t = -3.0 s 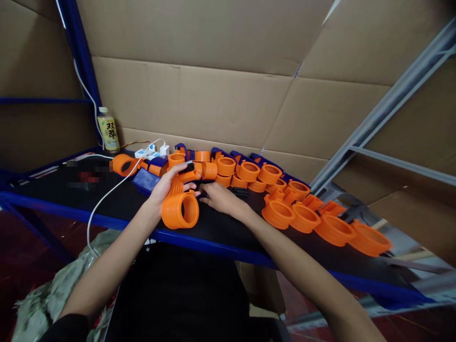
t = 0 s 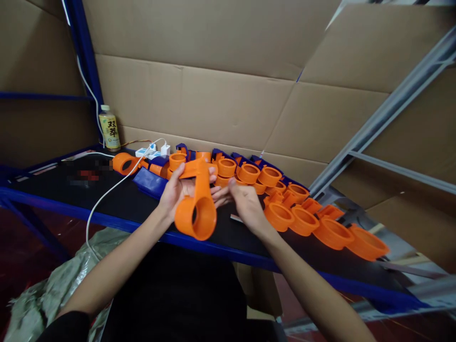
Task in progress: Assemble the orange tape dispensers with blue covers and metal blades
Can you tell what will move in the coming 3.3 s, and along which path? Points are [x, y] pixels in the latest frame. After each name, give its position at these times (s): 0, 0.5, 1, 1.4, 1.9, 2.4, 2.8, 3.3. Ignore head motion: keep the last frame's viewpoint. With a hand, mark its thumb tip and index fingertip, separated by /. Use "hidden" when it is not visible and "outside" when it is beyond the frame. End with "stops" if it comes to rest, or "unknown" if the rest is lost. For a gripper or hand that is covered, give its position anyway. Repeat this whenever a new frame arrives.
orange tape dispenser body: [197, 201] [187, 223] [199, 229] [215, 214] [225, 212] stops
large blue cover: [150, 181] [150, 181] [160, 161] [230, 169] [232, 187] [226, 197] [237, 214] [236, 215]
small blue end cap: hidden hidden [188, 188] [195, 181] [202, 179] [203, 184] [211, 206] [210, 207]
left hand: [186, 160]/[205, 160] [199, 179]/[225, 183] [183, 182]/[218, 182] [200, 180]/[209, 176] [210, 179]/[213, 177] [215, 188]/[207, 178] [230, 217]/[220, 183] [225, 221]/[220, 183]
right hand: [227, 176]/[214, 192] [161, 175]/[163, 176] [173, 158]/[174, 158] [247, 169]/[248, 168] [250, 195]/[252, 194] [237, 216]/[235, 205] [235, 203]/[236, 197] [234, 199]/[239, 199]

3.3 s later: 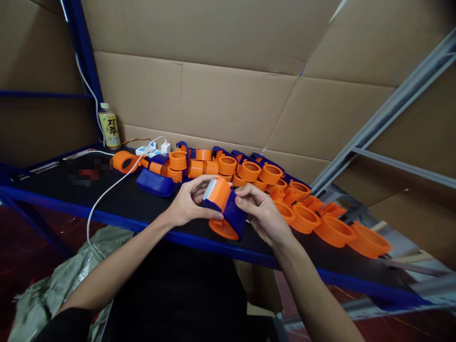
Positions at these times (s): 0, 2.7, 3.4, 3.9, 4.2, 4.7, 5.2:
orange tape dispenser body: [223, 209] [319, 195] stops
orange tape dispenser body: [284, 212] [284, 212] [232, 216] [211, 216] [211, 222] [213, 229] [212, 229]
large blue cover: [235, 213] [303, 180] stops
metal blade: hidden [243, 218] [237, 216] [235, 215] [236, 216] [228, 196] [227, 194]
left hand: [224, 219]/[220, 181] [220, 191]/[225, 196] [224, 191]/[230, 185] [218, 187]/[213, 186] [221, 194]/[217, 192] [225, 202]/[219, 199] [227, 202]/[221, 200]
right hand: [233, 197]/[239, 197] [336, 203]/[332, 203] [248, 243]/[247, 243] [241, 217]/[237, 216] [242, 216]/[241, 220] [231, 197]/[229, 198] [229, 195]/[228, 196]

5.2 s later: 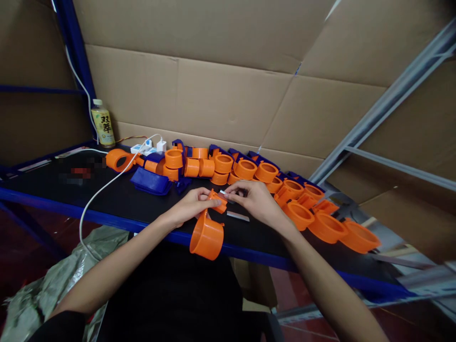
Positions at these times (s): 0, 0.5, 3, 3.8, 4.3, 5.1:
orange tape dispenser body: [208, 228] [206, 219] [199, 237] [198, 211] [197, 212] [194, 215]
small blue end cap: [184, 183] [184, 183] [185, 179] [209, 177] [213, 181] [213, 186]
metal blade: [224, 193] [216, 187] [224, 193] hidden hidden [203, 178]
black plastic strip: hidden hidden [219, 200] [198, 179] [200, 181] [201, 183]
left hand: [224, 200]/[218, 198] [216, 191]/[213, 194] [221, 188]/[221, 195] [197, 172]/[201, 175] [200, 173]/[202, 179] [203, 175]/[202, 181]
right hand: [225, 193]/[225, 194] [230, 183]/[226, 186] [186, 179]/[186, 178] [209, 183]/[203, 170] [209, 189]/[211, 174] [207, 195]/[208, 182]

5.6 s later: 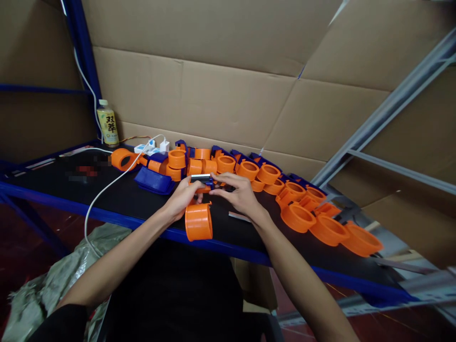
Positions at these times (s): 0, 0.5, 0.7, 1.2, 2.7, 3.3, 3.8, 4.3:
orange tape dispenser body: [199, 214] [198, 213] [209, 212] [205, 204] [160, 167] [200, 189] [206, 191] [209, 192]
large blue cover: [153, 181] [153, 181] [153, 181] [153, 181] hidden [205, 166] [209, 170] [210, 172]
small blue end cap: [213, 183] [214, 181] [217, 180] hidden hidden [174, 160] [181, 165] [187, 168]
left hand: [205, 186]/[205, 183] [205, 183]/[208, 174] [201, 173]/[209, 167] [199, 171]/[197, 174] [137, 130]/[162, 129] [184, 156]/[189, 156] [191, 161]/[189, 160] [200, 172]/[190, 162]
right hand: [211, 192]/[209, 176] [213, 190]/[212, 173] [214, 186]/[215, 169] [210, 194]/[207, 191] unknown

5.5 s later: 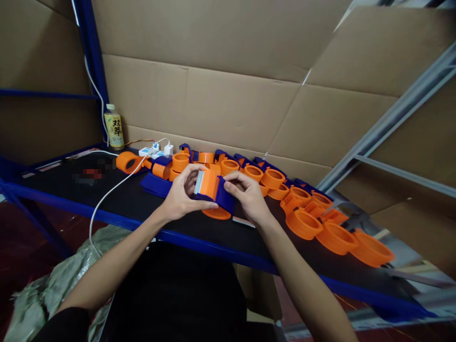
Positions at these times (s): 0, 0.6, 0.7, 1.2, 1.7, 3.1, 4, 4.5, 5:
orange tape dispenser body: [214, 195] [220, 196] [221, 193] [322, 165] [298, 184] stops
orange tape dispenser body: [303, 221] [303, 221] [303, 221] [303, 221] [303, 221] [299, 222] [209, 217] [211, 226] [214, 231]
large blue cover: [225, 196] [226, 190] [217, 175] [321, 147] [287, 169] stops
small blue end cap: [202, 198] [205, 191] [193, 176] [300, 142] hidden hidden hidden hidden hidden
metal blade: hidden hidden hidden [245, 222] [245, 222] [245, 222] [240, 218] [241, 203] [222, 196]
left hand: [219, 208]/[208, 172] [217, 194]/[202, 169] [209, 178]/[195, 168] [207, 173]/[206, 167] [211, 177]/[218, 182] [217, 185]/[223, 190] [217, 184]/[218, 187] [224, 194]/[220, 198] [227, 201]/[225, 202]
right hand: [222, 183]/[224, 181] [226, 187]/[225, 178] [217, 210]/[225, 176] [312, 166]/[332, 154] [295, 180]/[303, 171] [298, 227]/[291, 207] [248, 219]/[242, 220] [244, 206]/[245, 209] [228, 197]/[226, 198]

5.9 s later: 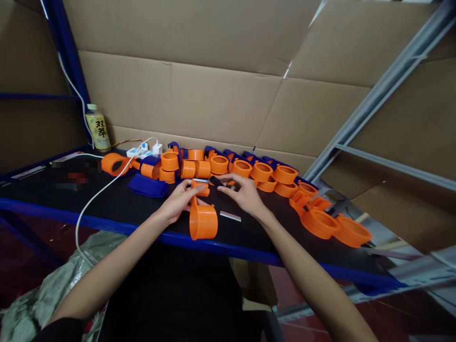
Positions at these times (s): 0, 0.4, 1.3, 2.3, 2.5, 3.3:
orange tape dispenser body: [203, 214] [203, 217] [200, 219] [196, 230] [196, 243] [188, 230]
metal blade: [202, 181] [202, 181] [202, 183] [208, 191] hidden hidden
black plastic strip: [216, 181] [206, 185] [202, 186] [208, 188] [220, 208] [207, 189]
left hand: [206, 184]/[200, 185] [209, 187]/[204, 187] [207, 188]/[202, 188] [215, 191]/[214, 194] [226, 204]/[225, 211] [213, 189]/[216, 196]
right hand: [218, 186]/[216, 178] [210, 189]/[206, 183] [212, 193]/[205, 190] [225, 192]/[218, 187] [196, 198]/[186, 189] [196, 205]/[192, 201]

